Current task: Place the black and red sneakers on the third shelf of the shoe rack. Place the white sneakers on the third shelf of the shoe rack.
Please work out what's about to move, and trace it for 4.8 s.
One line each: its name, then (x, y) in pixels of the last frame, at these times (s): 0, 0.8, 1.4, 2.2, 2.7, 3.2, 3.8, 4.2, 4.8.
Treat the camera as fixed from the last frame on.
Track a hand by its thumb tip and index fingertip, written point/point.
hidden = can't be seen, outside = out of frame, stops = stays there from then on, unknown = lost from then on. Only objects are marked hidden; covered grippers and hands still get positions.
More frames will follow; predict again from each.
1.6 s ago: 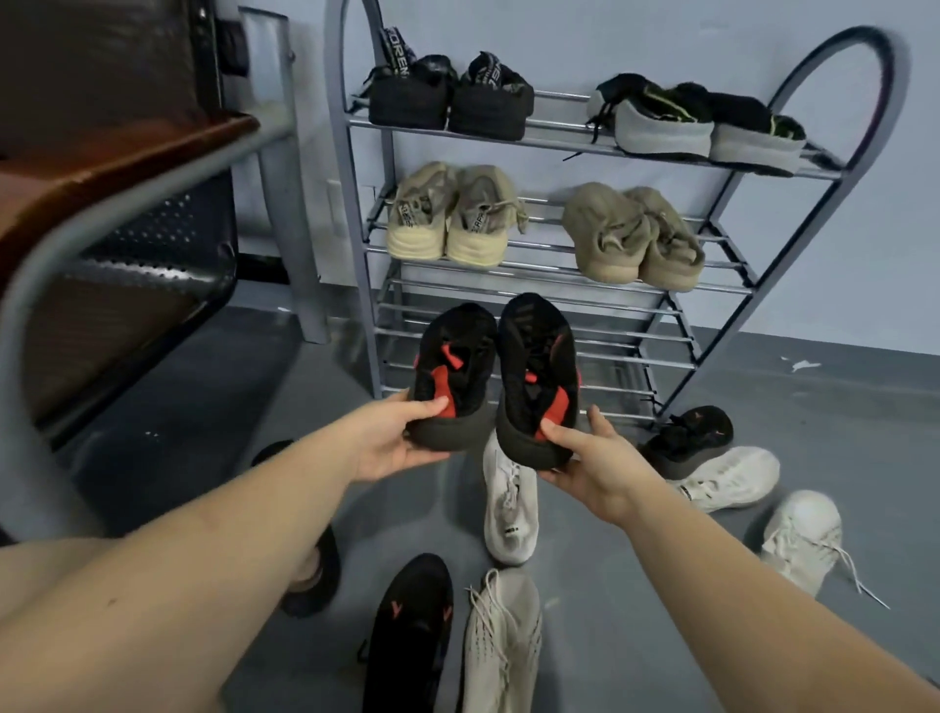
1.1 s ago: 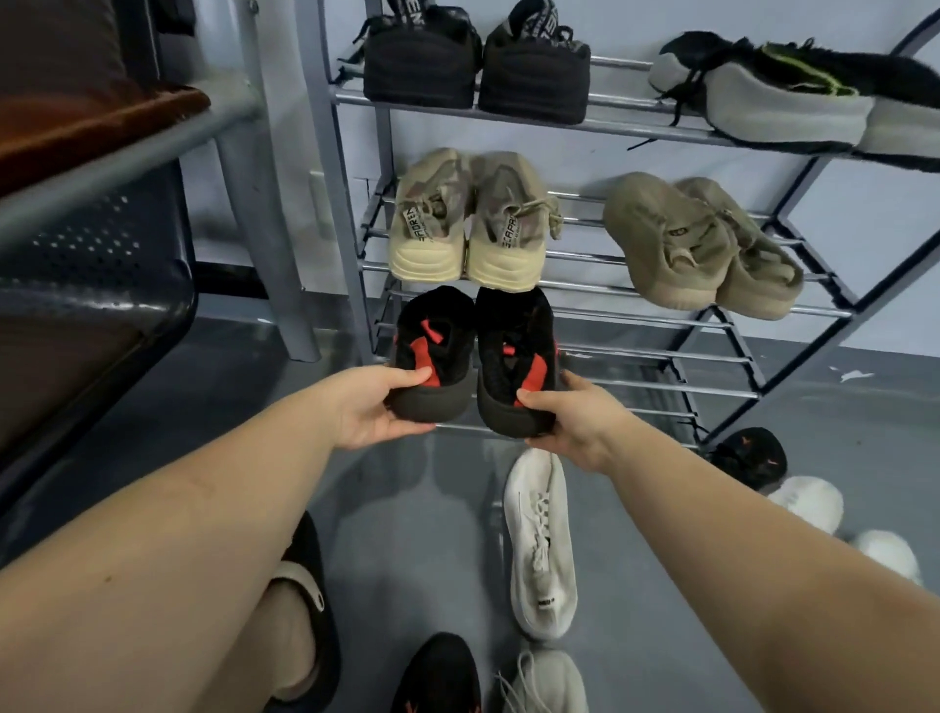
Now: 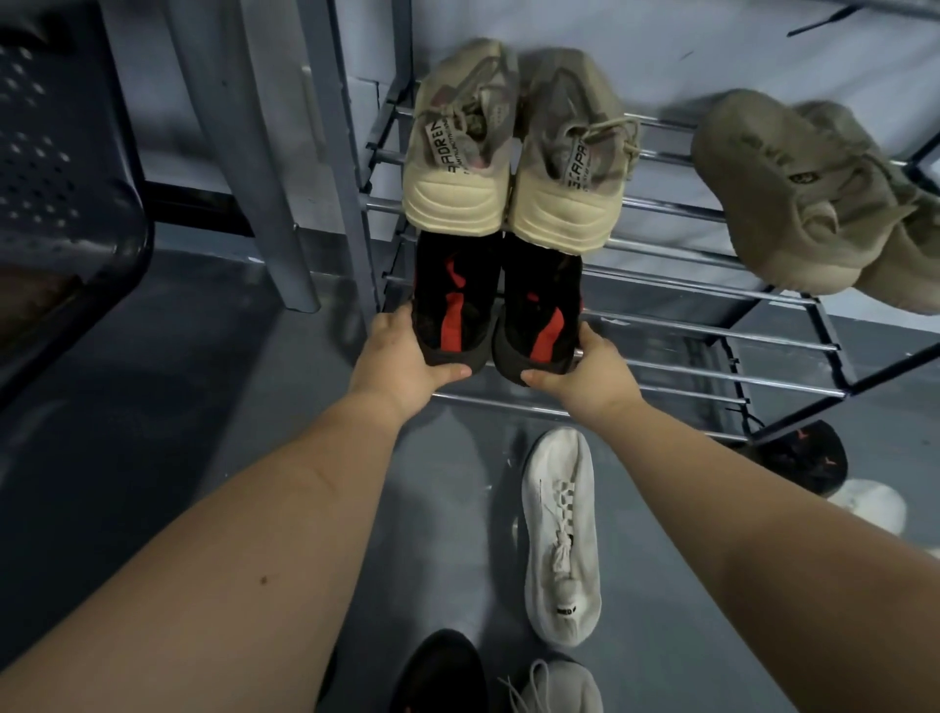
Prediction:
black and red sneaker: (539, 312) (532, 284) stops
left hand: (471, 365)/(410, 300) (533, 396)/(488, 314) outside/(801, 611) (901, 711)/(857, 616) (931, 682)/(877, 660) (922, 698)/(879, 682) outside outside outside
right hand: (519, 374)/(556, 326) (556, 461)/(605, 393) outside outside (938, 687)/(922, 703) outside outside outside outside

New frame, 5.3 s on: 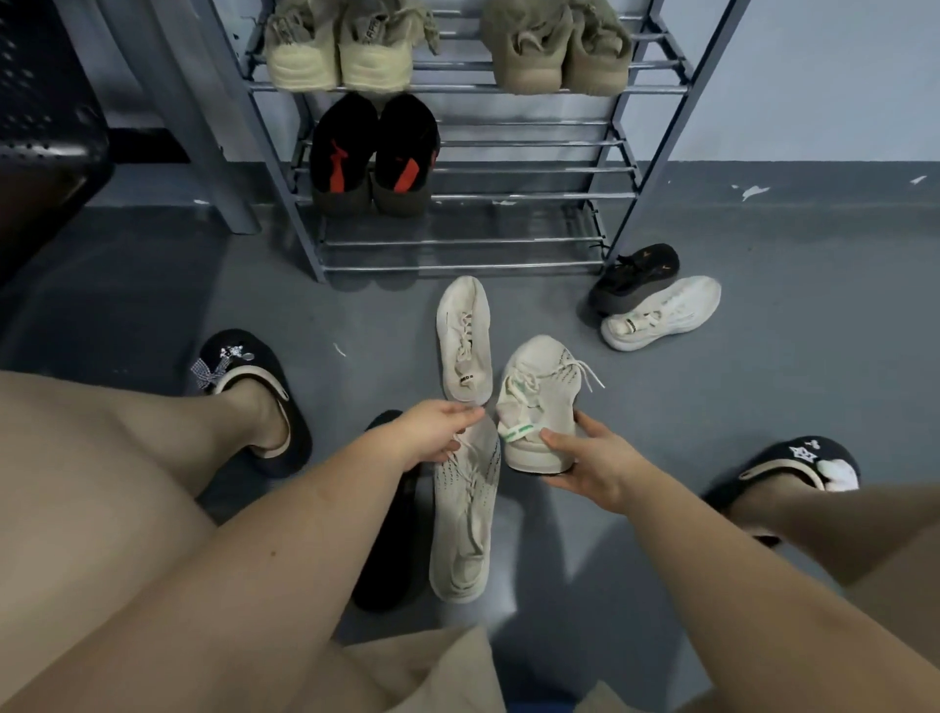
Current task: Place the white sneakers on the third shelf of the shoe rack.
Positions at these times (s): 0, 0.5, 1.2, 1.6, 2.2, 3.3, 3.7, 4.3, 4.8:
white sneaker with green heel tab: (538, 404) (539, 453) (532, 488) (538, 485) (562, 468) (594, 340) (594, 250) (589, 178) (580, 179)
white sneaker with green heel tab: (464, 507) (464, 507) (465, 500) (474, 503) (485, 479) (506, 332) (512, 246) (526, 174) (525, 181)
left hand: (484, 406)/(475, 408) (477, 471)/(451, 459) (480, 538)/(451, 533) (498, 557)/(478, 545) (517, 480)/(515, 487) (515, 357)/(509, 340) (527, 267)/(518, 251) (538, 194)/(527, 182) (546, 227)/(501, 206)
right hand: (536, 438)/(561, 415) (538, 497)/(565, 458) (515, 576)/(544, 514) (531, 571)/(554, 500) (562, 503)/(561, 496) (610, 397)/(590, 354) (609, 302)/(596, 279) (598, 223)/(586, 193) (585, 227)/(597, 215)

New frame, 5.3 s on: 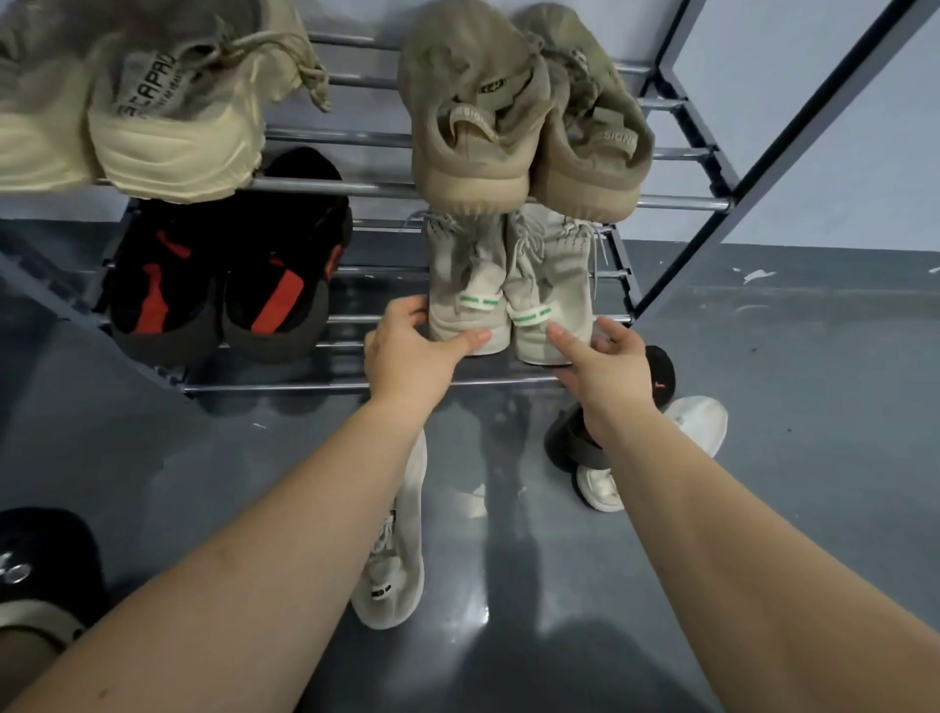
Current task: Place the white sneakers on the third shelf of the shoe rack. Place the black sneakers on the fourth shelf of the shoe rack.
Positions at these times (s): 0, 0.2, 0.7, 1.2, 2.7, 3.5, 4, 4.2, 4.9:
white sneaker with green heel tab: (551, 287) (551, 281) (553, 276) (554, 268) stops
black sneaker with orange marks: (624, 400) (624, 400) (624, 400) (624, 400) (543, 555) outside outside outside outside
left hand: (491, 328)/(435, 298) (493, 312)/(436, 285) (495, 313)/(438, 283) (534, 479)/(514, 422) (495, 673)/(476, 594) outside outside outside outside
right hand: (551, 323)/(586, 316) (564, 304)/(591, 308) (574, 297)/(577, 307) (614, 477)/(652, 420) (507, 679)/(570, 583) outside outside outside outside

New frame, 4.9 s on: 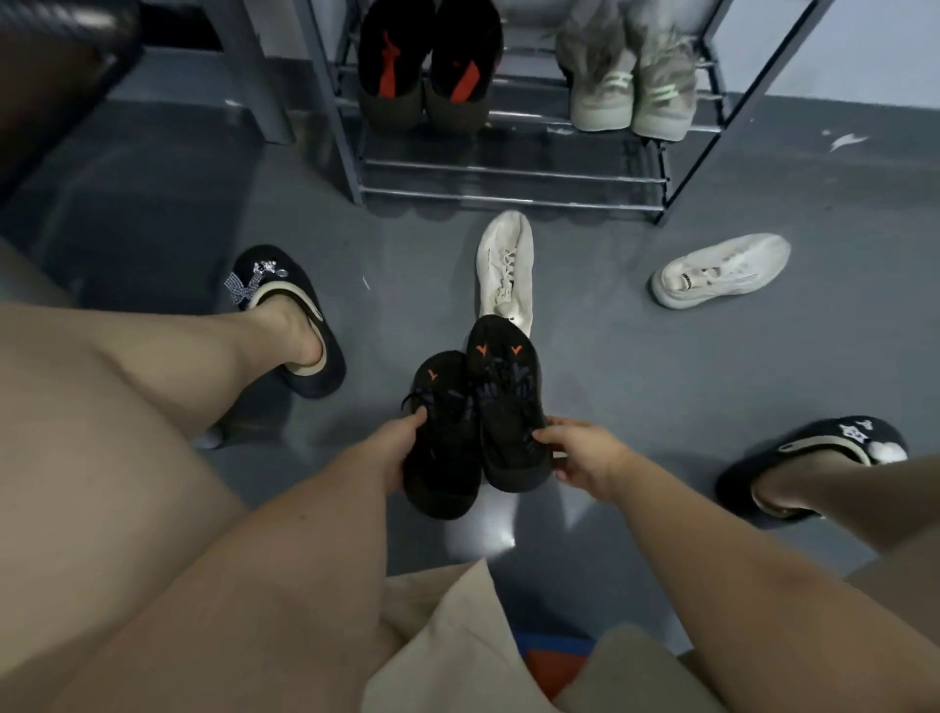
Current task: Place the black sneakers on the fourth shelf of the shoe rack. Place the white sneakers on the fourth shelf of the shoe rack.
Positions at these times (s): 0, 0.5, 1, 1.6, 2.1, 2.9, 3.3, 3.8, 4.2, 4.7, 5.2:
black sneaker with orange marks: (508, 403) (541, 314) (567, 304) (527, 245) (477, 197) (462, 197) (461, 187) stops
black sneaker with orange marks: (442, 432) (457, 340) (469, 313) (455, 250) (415, 209) (412, 198) (412, 182) stops
white sneaker with black heel label: (505, 272) (505, 272) (505, 272) (505, 272) (505, 272) (505, 272) (505, 272) (505, 272) (505, 272) (512, 270) (601, 260)
left hand: (433, 408)/(453, 431) (438, 320)/(477, 338) (439, 304)/(461, 306) (428, 234)/(447, 246) (391, 178)/(402, 192) (430, 219)/(393, 209) (432, 192)/(402, 173) (422, 186)/(392, 172) (444, 225)/(395, 211) (523, 312)/(514, 295) (597, 295)/(587, 266)
right hand: (533, 438)/(526, 424) (568, 345)/(552, 325) (587, 345)/(584, 312) (539, 278)/(543, 250) (484, 215)/(494, 197) (457, 228)/(480, 192) (455, 199)/(475, 181) (454, 200)/(475, 174) (485, 230)/(508, 193) (514, 321)/(517, 304) (610, 297)/(618, 289)

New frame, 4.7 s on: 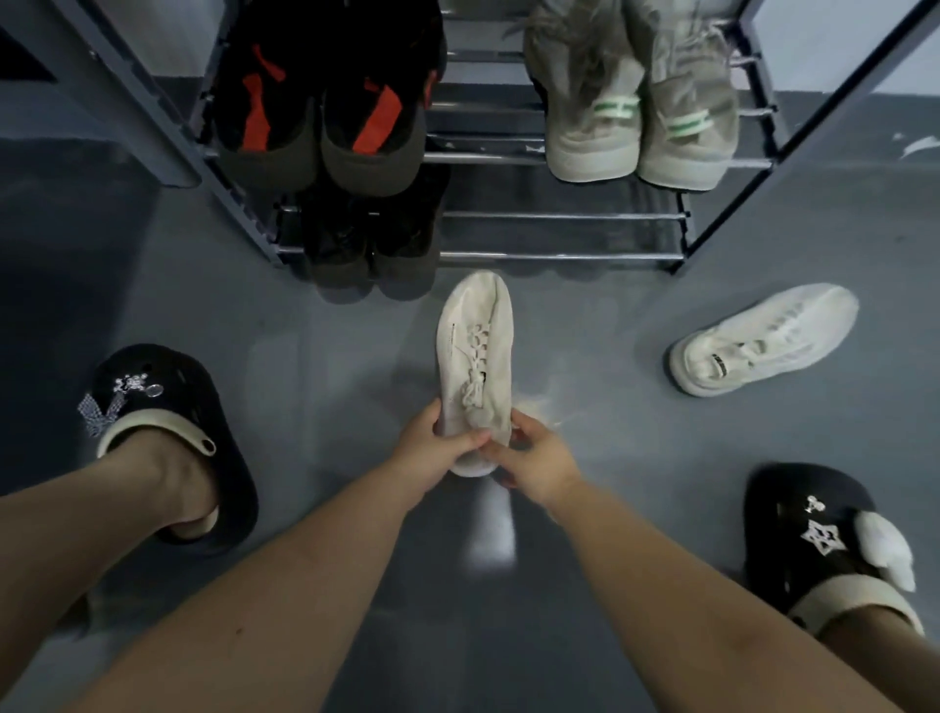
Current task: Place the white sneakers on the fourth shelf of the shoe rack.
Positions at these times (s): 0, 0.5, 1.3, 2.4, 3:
white sneaker with black heel label: (474, 372) (590, 355) (589, 354) (533, 318) (550, 237)
white sneaker with black heel label: (764, 340) (764, 340) (756, 332) (628, 325) (622, 245)
left hand: (490, 436)/(479, 404) (596, 410)/(580, 359) (603, 404)/(573, 392) (531, 375)/(525, 359) (553, 229)/(527, 237)
right hand: (479, 448)/(485, 415) (614, 413)/(625, 390) (687, 345)/(688, 357) (645, 413)/(630, 388) (644, 246)/(651, 243)

